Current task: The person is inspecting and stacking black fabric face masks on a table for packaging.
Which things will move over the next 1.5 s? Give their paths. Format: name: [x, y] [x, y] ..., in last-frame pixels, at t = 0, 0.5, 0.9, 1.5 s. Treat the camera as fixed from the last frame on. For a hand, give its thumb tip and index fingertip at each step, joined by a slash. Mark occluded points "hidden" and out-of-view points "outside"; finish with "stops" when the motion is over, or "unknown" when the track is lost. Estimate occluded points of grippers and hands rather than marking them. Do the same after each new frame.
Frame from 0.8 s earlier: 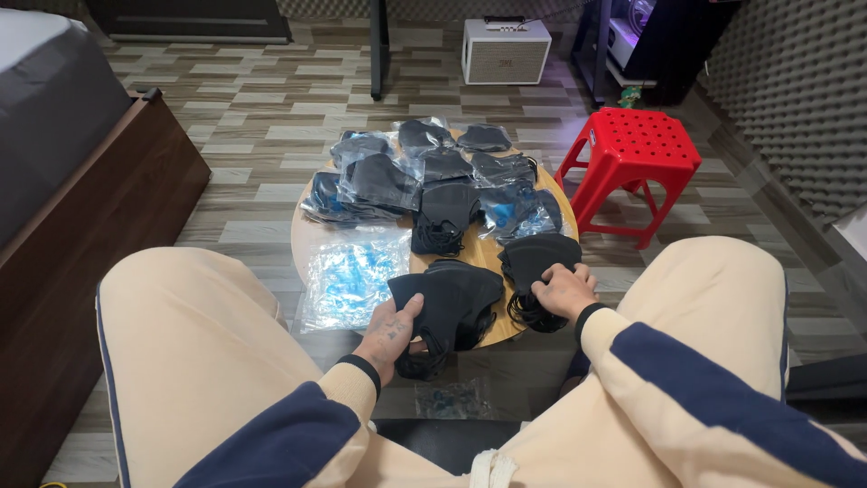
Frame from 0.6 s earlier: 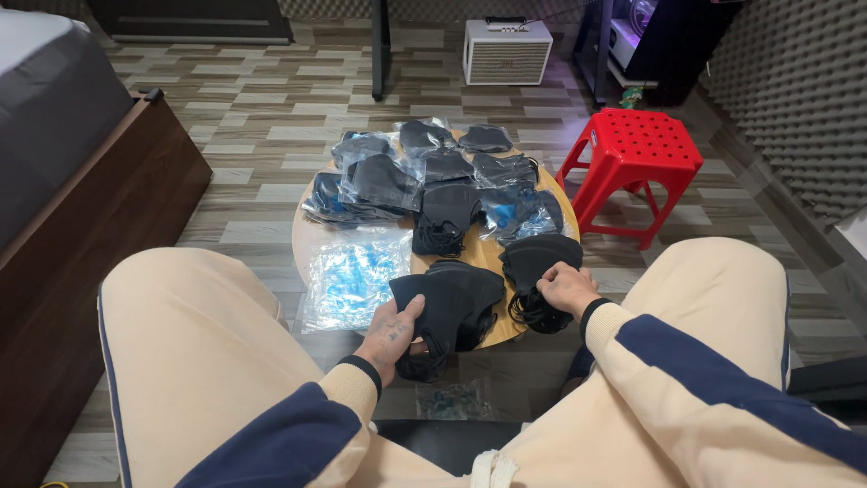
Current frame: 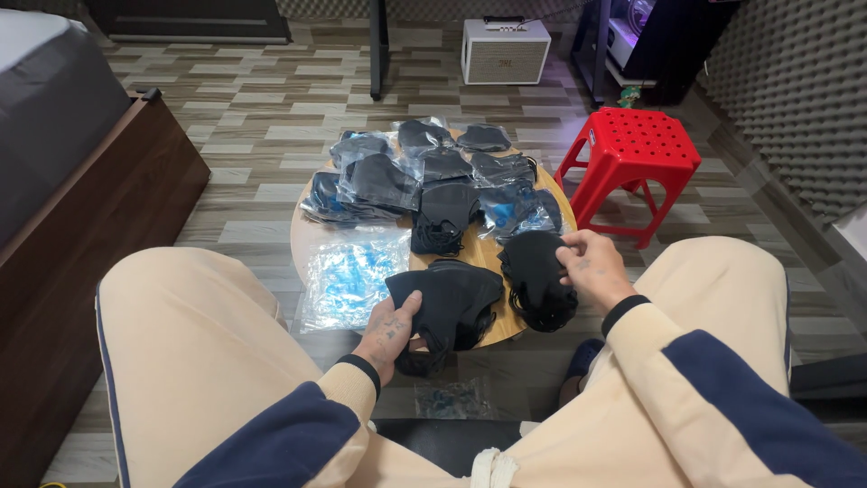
bunch of black fabric masks: [425, 306] [435, 307] [447, 310] [454, 310]
single black fabric mask: [535, 263] [459, 298] stops
left hand: [418, 287]/[410, 294] [444, 271]/[440, 284] [443, 269]/[448, 289] [419, 253]/[439, 259]
right hand: [559, 251]/[563, 241] [490, 288]/[489, 281] [480, 288]/[486, 287] [480, 278]/[471, 298]

